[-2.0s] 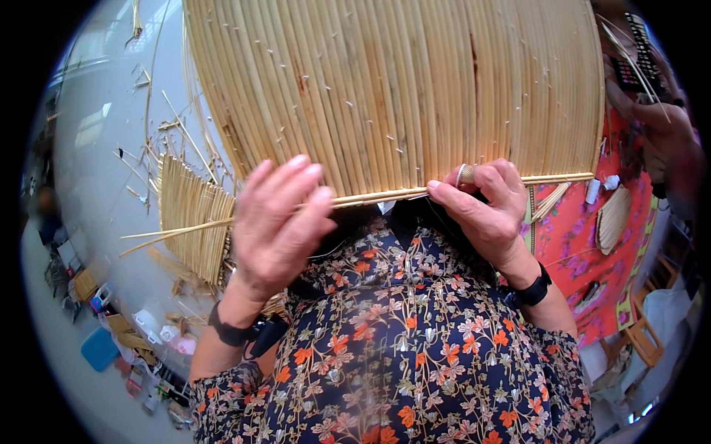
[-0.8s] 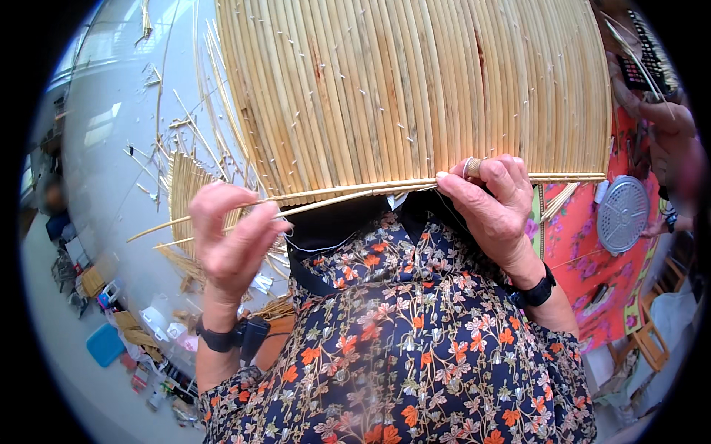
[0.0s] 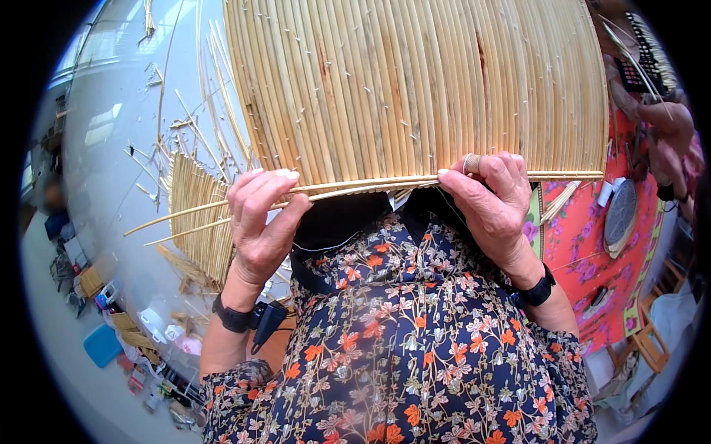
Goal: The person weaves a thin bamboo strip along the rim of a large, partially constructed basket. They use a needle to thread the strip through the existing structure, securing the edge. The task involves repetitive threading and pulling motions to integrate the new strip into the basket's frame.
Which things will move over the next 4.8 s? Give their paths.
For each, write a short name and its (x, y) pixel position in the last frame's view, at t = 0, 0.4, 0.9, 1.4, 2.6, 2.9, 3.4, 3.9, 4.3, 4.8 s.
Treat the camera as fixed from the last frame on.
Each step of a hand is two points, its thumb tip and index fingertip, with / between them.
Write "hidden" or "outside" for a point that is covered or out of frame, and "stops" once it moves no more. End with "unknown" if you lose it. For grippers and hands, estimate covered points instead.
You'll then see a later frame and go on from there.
large bamboo reed panel: (419, 67) (418, 64) (413, 63) (413, 58) (420, 42) (419, 44) (447, 25) outside outside outside
pair of long thin bamboo strips: (372, 184) (372, 184) (369, 183) (383, 178) (397, 160) (397, 165) (394, 100) outside hidden hidden
needle with white thread: hidden hidden hidden hidden hidden hidden (480, 165) (408, 61) outside outside
left hand: (301, 204)/(304, 199) (305, 203)/(314, 197) (327, 197)/(345, 185) (363, 194)/(375, 182) (364, 168)/(372, 156) (363, 174)/(381, 148) (348, 126)/(367, 89) (275, 23)/outside (223, 3)/outside (219, 11)/outside
right hand: (448, 186)/(444, 176) (448, 186)/(444, 175) (446, 184)/(443, 175) (444, 182)/(440, 172) (449, 165)/(443, 157) (452, 172)/(447, 160) (489, 177)/(488, 171) (428, 92)/(415, 70) (360, 1)/outside outside

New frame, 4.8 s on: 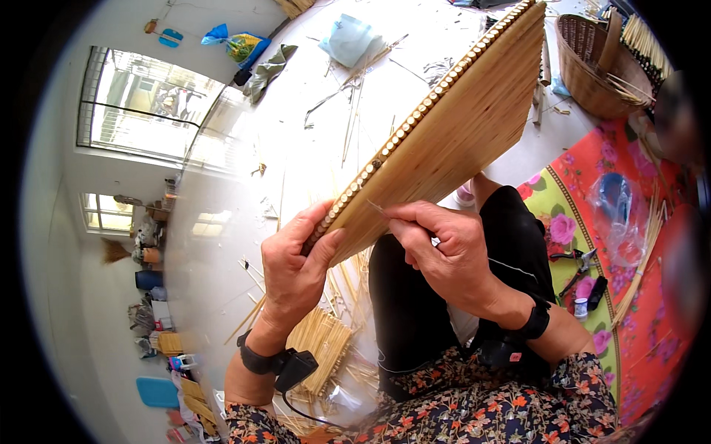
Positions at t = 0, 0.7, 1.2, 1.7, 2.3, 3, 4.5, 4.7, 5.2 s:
large bamboo reed panel: (442, 135) (454, 207) (468, 242) (472, 237) (474, 236) (475, 235) (467, 235) (466, 237) (462, 244)
pair of long thin bamboo strips: hidden (420, 260) (453, 328) (459, 329) (466, 322) (474, 322) (475, 323) (480, 321) (483, 316)
needle with white thread: (375, 206) hidden hidden hidden hidden hidden (466, 296) (481, 310) (471, 297)
left hand: (338, 231)/(330, 202) (405, 286)/(405, 257) (428, 336)/(438, 316) (435, 337)/(444, 317) (439, 335)/(451, 315) (445, 338)/(461, 316) (446, 337)/(459, 318) (450, 338)/(464, 319) (451, 336)/(468, 316)
right hand: (395, 228)/(386, 215) (456, 277)/(441, 273) (477, 327)/(467, 326) (480, 332)/(474, 326) (481, 335)/(474, 340) (486, 329)/(471, 326) (520, 347)/(519, 326) (511, 326)/(515, 309) (470, 286)/(477, 278)

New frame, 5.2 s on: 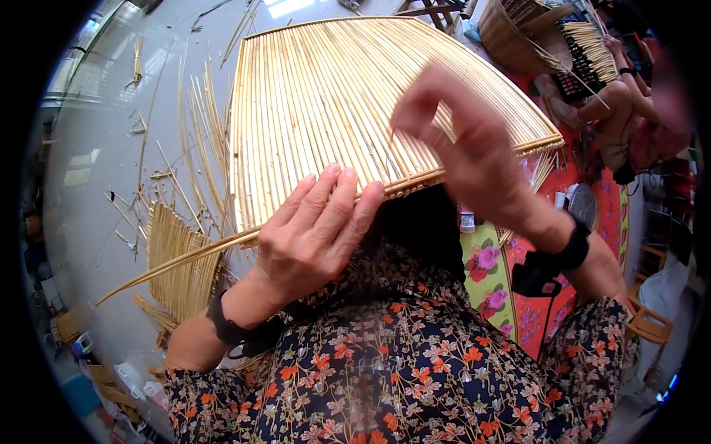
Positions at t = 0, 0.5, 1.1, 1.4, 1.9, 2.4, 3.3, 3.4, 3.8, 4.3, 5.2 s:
large bamboo reed panel: (367, 100) (370, 97) (348, 103) (347, 101) (347, 96) (346, 95) (342, 101) (341, 101) (339, 104) (338, 104) (335, 108)
pair of long thin bamboo strips: (389, 186) (388, 198) (382, 198) (381, 199) (358, 208) (361, 208) (381, 203) (382, 205) (384, 210) stops
needle with white thread: (392, 135) (378, 154) (366, 171) (368, 189) hidden hidden hidden hidden (406, 182) (404, 201) hidden
left hand: (350, 214)/(371, 185) (346, 220)/(367, 194) (346, 224)/(367, 197) (347, 225)/(367, 198) (352, 224)/(370, 197) (352, 227)/(374, 197) (346, 228)/(365, 200) (345, 228)/(365, 201) (349, 232)/(368, 205) (353, 232)/(369, 207) (355, 236)/(369, 208)
right hand: (389, 125)/(397, 116) (502, 19)/(484, 16) (370, 170)/(387, 162) (371, 176)/(385, 177) (367, 178)/(385, 179) (372, 181)/(392, 174) (381, 155)/(388, 154) (405, 128)/(411, 133) (436, 172)/(417, 164) (436, 195)/(429, 186) (437, 202)/(424, 186)

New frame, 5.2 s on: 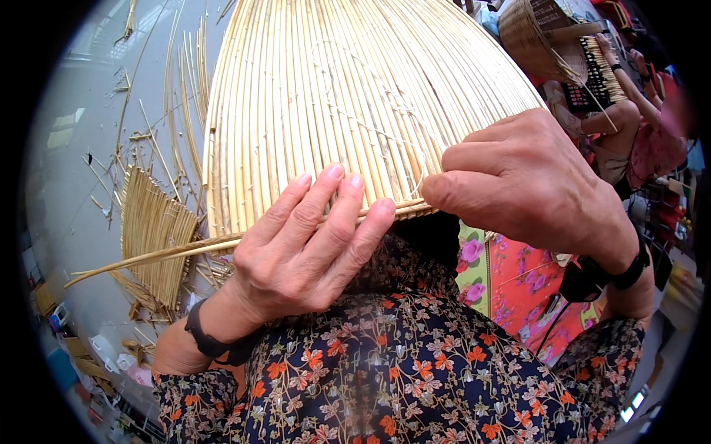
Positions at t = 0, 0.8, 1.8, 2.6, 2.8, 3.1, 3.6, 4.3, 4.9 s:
large bamboo reed panel: (355, 78) (361, 76) (364, 74) (380, 68) (378, 65) (397, 73) (417, 72) stops
pair of long thin bamboo strips: (398, 206) (367, 207) (366, 175) (396, 151) (395, 153) (402, 148) (399, 153) (396, 161) (396, 150)
needle with white thread: hidden hidden hidden hidden hidden (393, 174) hidden hidden (418, 180)
left hand: (359, 228)/(380, 200) (360, 226)/(378, 195) (350, 194)/(379, 167) (356, 168)/(382, 140) (347, 172)/(378, 142) (350, 171)/(386, 139) (350, 171)/(386, 142) (354, 184)/(383, 152) (348, 164)/(387, 139)
right hand: (460, 205)/(451, 187) (423, 201)/(443, 188) (415, 171)/(422, 157) (412, 143)/(358, 96) (426, 132)/(380, 83) (410, 204)/(403, 179) (388, 176)/(385, 161) (389, 186)/(392, 180) (464, 170)/(450, 172)

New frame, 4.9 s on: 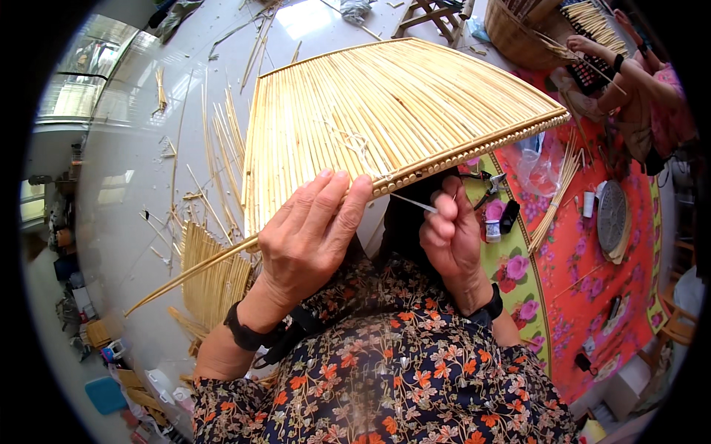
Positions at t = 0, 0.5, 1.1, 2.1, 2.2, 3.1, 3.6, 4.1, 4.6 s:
large bamboo reed panel: (378, 109) (374, 112) (371, 111) (381, 79) (386, 52) (373, 26) (365, 64) (374, 105) (365, 108)
pair of long thin bamboo strips: (378, 183) (385, 192) (384, 194) (328, 114) (295, 87) (304, 97) (308, 103) (364, 186) (364, 192)
needle with white thread: (420, 205) (424, 207) (428, 209) (459, 160) (434, 135) (306, 72) hidden hidden hidden
left hand: (342, 203)/(364, 177) (350, 211)/(367, 186) (348, 219)/(366, 190) (307, 153)/(316, 105) (288, 125)/(286, 82) (257, 105)/(251, 73) (293, 145)/(298, 96) (338, 202)/(346, 172) (338, 208)/(345, 187)
right hand: (465, 186)/(450, 191) (560, 259)/(557, 263) (442, 220)/(438, 217) (466, 161)/(461, 152) (444, 148)/(437, 141) (316, 88)/(313, 88) (343, 123)/(331, 121) (381, 201)/(367, 194) (388, 211)/(383, 195)

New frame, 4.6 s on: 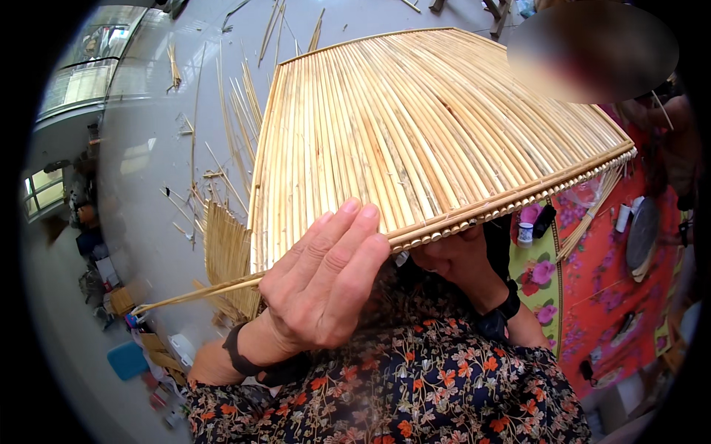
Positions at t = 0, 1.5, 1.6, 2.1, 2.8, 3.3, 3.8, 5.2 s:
pair of long thin bamboo strips: (394, 235) (406, 228) (408, 228) (408, 228) (407, 230) (408, 232) (413, 232) (412, 227)
left hand: (363, 250)/(372, 230) (377, 247)/(386, 219) (378, 245)/(387, 218) (376, 250)/(389, 221) (375, 249)/(387, 221) (377, 254)/(390, 223) (380, 253)/(394, 223) (381, 249)/(395, 222)
right hand: (419, 237)/(416, 218) (428, 229)/(424, 225) (428, 227)/(423, 225) (415, 231)/(418, 212) (415, 231)/(417, 221) (410, 229)/(412, 221) (422, 232)/(415, 227) (433, 234)/(440, 217)

